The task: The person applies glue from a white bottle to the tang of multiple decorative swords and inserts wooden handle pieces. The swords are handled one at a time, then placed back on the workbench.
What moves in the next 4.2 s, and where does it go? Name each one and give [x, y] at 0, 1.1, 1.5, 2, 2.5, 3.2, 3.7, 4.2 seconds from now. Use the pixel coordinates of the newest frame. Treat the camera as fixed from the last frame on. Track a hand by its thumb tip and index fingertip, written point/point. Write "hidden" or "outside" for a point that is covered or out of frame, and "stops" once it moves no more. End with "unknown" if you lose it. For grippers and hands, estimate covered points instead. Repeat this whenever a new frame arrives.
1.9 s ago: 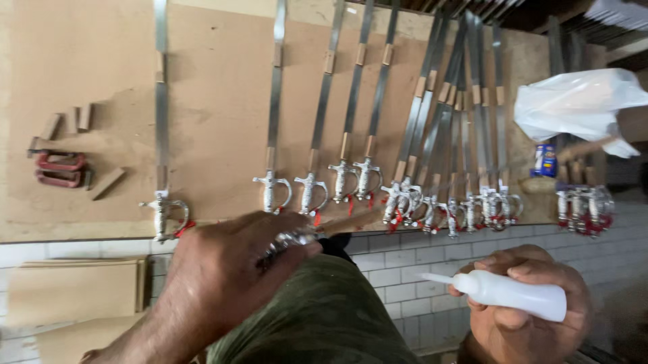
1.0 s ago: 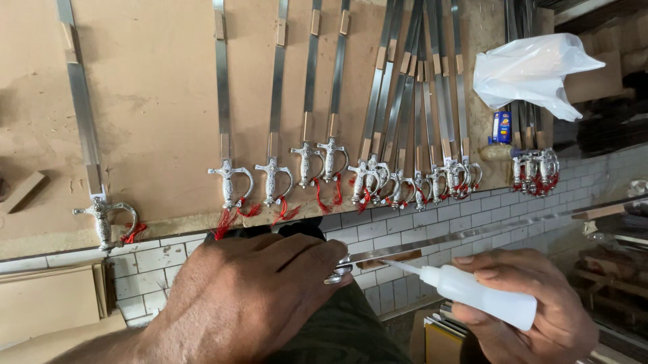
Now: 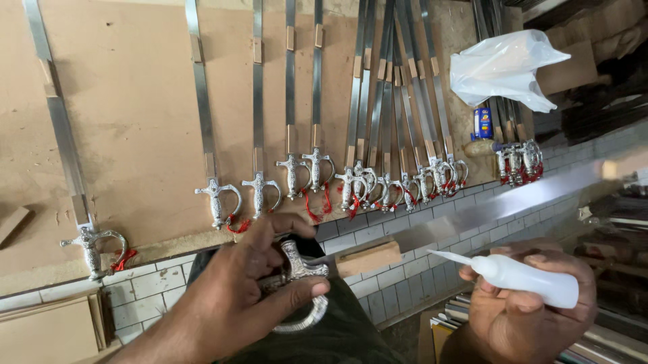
white glue bottle: [524, 281] [489, 310] [521, 301] [525, 298] [492, 297] [503, 304] [410, 295] [460, 279]
sword with silver hilt: [501, 206] [485, 210] [491, 209] [494, 188] [521, 187] [515, 136] [462, 105] [448, 112]
left hand: [317, 291]/[323, 248] [331, 310]/[354, 274] [324, 302]/[346, 269] [322, 296]/[332, 256] [321, 301]/[327, 261] [353, 284]/[345, 212] [373, 256]/[343, 184] [339, 270]/[333, 207]
right hand: [527, 302]/[532, 266] [471, 311]/[499, 299] [501, 291]/[530, 288] [514, 303]/[541, 287] [469, 297]/[504, 280] [495, 319]/[532, 297] [423, 312]/[433, 284] [460, 279]/[475, 251]

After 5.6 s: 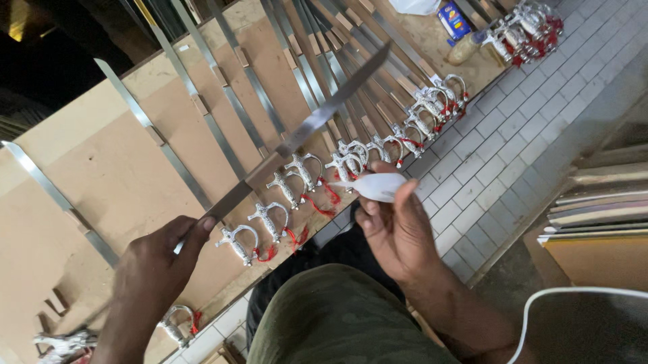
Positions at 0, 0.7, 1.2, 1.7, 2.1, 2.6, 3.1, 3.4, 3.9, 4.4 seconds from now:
white glue bottle: [379, 187] [437, 262] [439, 260] [475, 253] [452, 260] [492, 238] [484, 266] [433, 272] [436, 273] [471, 263]
sword with silver hilt: [202, 224] [150, 335] [156, 329] [162, 329] [175, 322] [175, 324] [194, 318] [190, 323] [193, 323] [187, 325]
left hand: [208, 224]/[202, 233] [224, 321]/[202, 315] [234, 316]/[214, 303] [236, 318]/[210, 306] [248, 315]/[226, 304] [246, 304]/[213, 309] [260, 311]/[224, 302] [262, 312]/[223, 308] [264, 314]/[229, 307] [253, 324]/[222, 309]
right hand: [417, 189]/[382, 172] [429, 274]/[432, 233] [433, 274]/[433, 236] [469, 269]/[469, 231] [442, 275]/[446, 235] [477, 254]/[487, 210] [494, 250]/[480, 224] [423, 283]/[431, 251] [425, 284]/[433, 250] [469, 267]/[470, 239]

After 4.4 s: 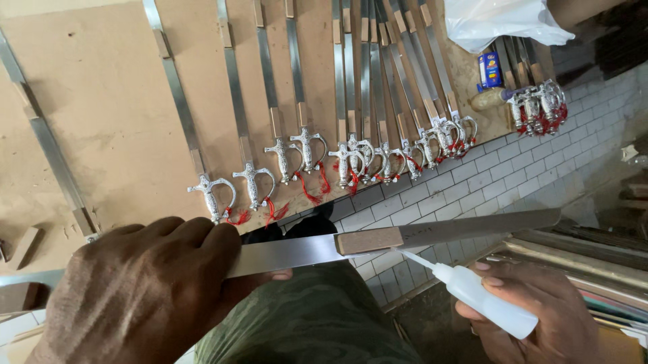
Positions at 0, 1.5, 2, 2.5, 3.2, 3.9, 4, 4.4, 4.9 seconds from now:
white glue bottle: [486, 300] [434, 274] [437, 275] [382, 293] [357, 280] [446, 247] [443, 242] [420, 244] [413, 219]
sword with silver hilt: [167, 269] [167, 250] [170, 245] [207, 249] [216, 254] [141, 152] [133, 146] [149, 120] [149, 120]
left hand: [243, 291]/[209, 263] [260, 255]/[191, 261] [270, 247]/[194, 255] [299, 235]/[241, 231] [303, 250]/[249, 241] [157, 138]/[138, 130] [138, 136]/[127, 122] [132, 115]/[84, 94] [138, 228]/[67, 239]
right hand: [478, 303]/[499, 279] [410, 275]/[447, 255] [409, 279]/[445, 258] [388, 296]/[396, 281] [351, 289]/[358, 278] [434, 240]/[431, 236] [425, 244]/[432, 243] [406, 248]/[414, 242] [407, 227]/[416, 209]

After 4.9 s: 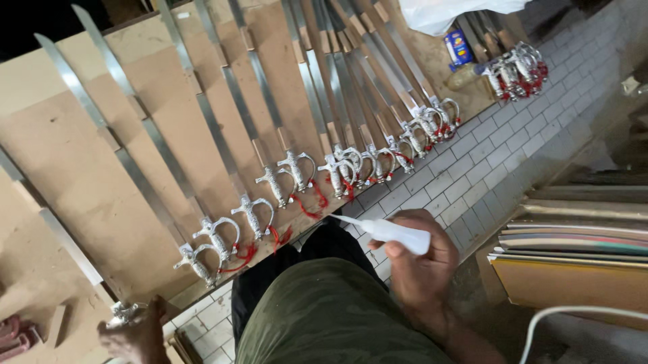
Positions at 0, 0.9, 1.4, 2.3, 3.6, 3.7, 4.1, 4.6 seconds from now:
white glue bottle: [396, 236] [514, 210] [570, 234] [569, 227] [595, 218] [614, 212] [610, 228] [567, 237]
sword with silver hilt and red tassel: [68, 243] [167, 166] [520, 164] [542, 178] [554, 177] [560, 169] [521, 126] [547, 163]
left hand: [154, 288]/[91, 314] [240, 303]/[218, 312] [434, 294]/[402, 294] [441, 276]/[430, 270] [457, 284]/[429, 268] [467, 285]/[423, 246] [468, 290]/[436, 244] [485, 305]/[454, 248]
right hand: [392, 244]/[397, 225] [521, 222]/[510, 197] [577, 247]/[559, 211] [551, 239]/[563, 210] [584, 225]/[593, 192] [619, 231]/[613, 191] [619, 247]/[608, 209] [564, 251]/[561, 215]

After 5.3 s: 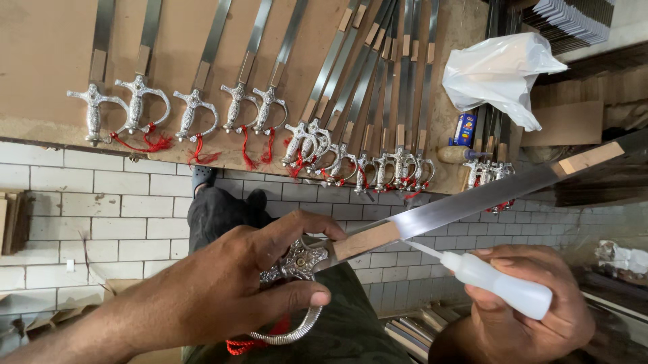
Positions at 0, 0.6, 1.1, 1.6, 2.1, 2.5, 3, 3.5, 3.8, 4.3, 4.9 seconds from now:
white glue bottle: [498, 283] [488, 308] [461, 316] [484, 330] [412, 320] [400, 315] [398, 314] [485, 215] [401, 150] [235, 134] [300, 149]
sword with silver hilt and red tassel: [484, 197] [496, 183] [500, 193] [533, 156] [467, 121] [465, 122] [472, 130] [443, 141] [351, 178] [216, 149] outside
left hand: [320, 300]/[336, 236] [312, 287]/[302, 239] [313, 291]/[301, 246] [335, 293]/[330, 233] [359, 285]/[351, 211] [357, 287]/[354, 213] [357, 289]/[354, 214] [299, 290]/[297, 208] [216, 275]/[221, 201] [217, 169]/[196, 107] outside
right hand: [483, 283]/[506, 265] [469, 311]/[493, 288] [433, 323]/[463, 298] [455, 308]/[504, 303] [392, 330]/[432, 326] [388, 319]/[415, 314] [381, 316]/[415, 311] [498, 239]/[477, 206] [420, 160]/[395, 133] [252, 145]/[219, 97] [314, 166]/[302, 153]

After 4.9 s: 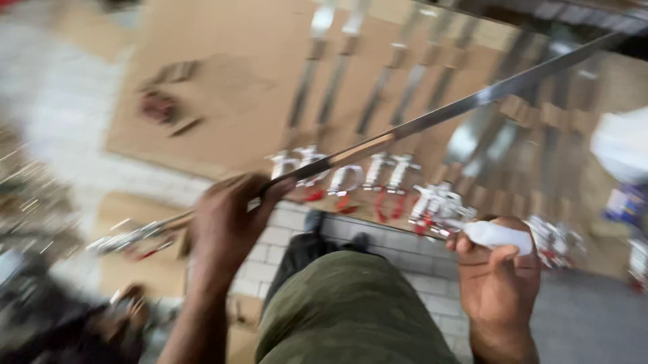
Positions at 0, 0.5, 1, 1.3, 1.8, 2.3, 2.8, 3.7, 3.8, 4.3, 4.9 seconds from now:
white glue bottle: [496, 238] [500, 311] [460, 278] [452, 284] [497, 326] [476, 320] [504, 312] [455, 323] [455, 321] [491, 342] [508, 344]
sword with silver hilt and red tassel: [265, 188] [236, 199] [243, 191] [243, 189] [237, 194] [246, 196] [239, 195] [256, 212] [257, 212] [251, 210] [256, 204]
left hand: [289, 186]/[272, 193] [292, 211]/[269, 202] [300, 211]/[280, 197] [294, 213]/[282, 196] [290, 220]/[270, 207] [298, 219]/[276, 204] [289, 223]/[269, 208] [303, 242]/[300, 205] [305, 240]/[296, 207] [292, 243]/[288, 205] [298, 224]/[292, 191]
right hand: [516, 257]/[496, 240] [489, 318]/[507, 289] [443, 283]/[466, 259] [433, 283]/[458, 262] [474, 334]/[499, 304] [455, 319]/[482, 304] [483, 313]/[509, 296] [434, 323]/[466, 307] [429, 322]/[462, 305] [467, 341]/[503, 324] [489, 332]/[526, 326]

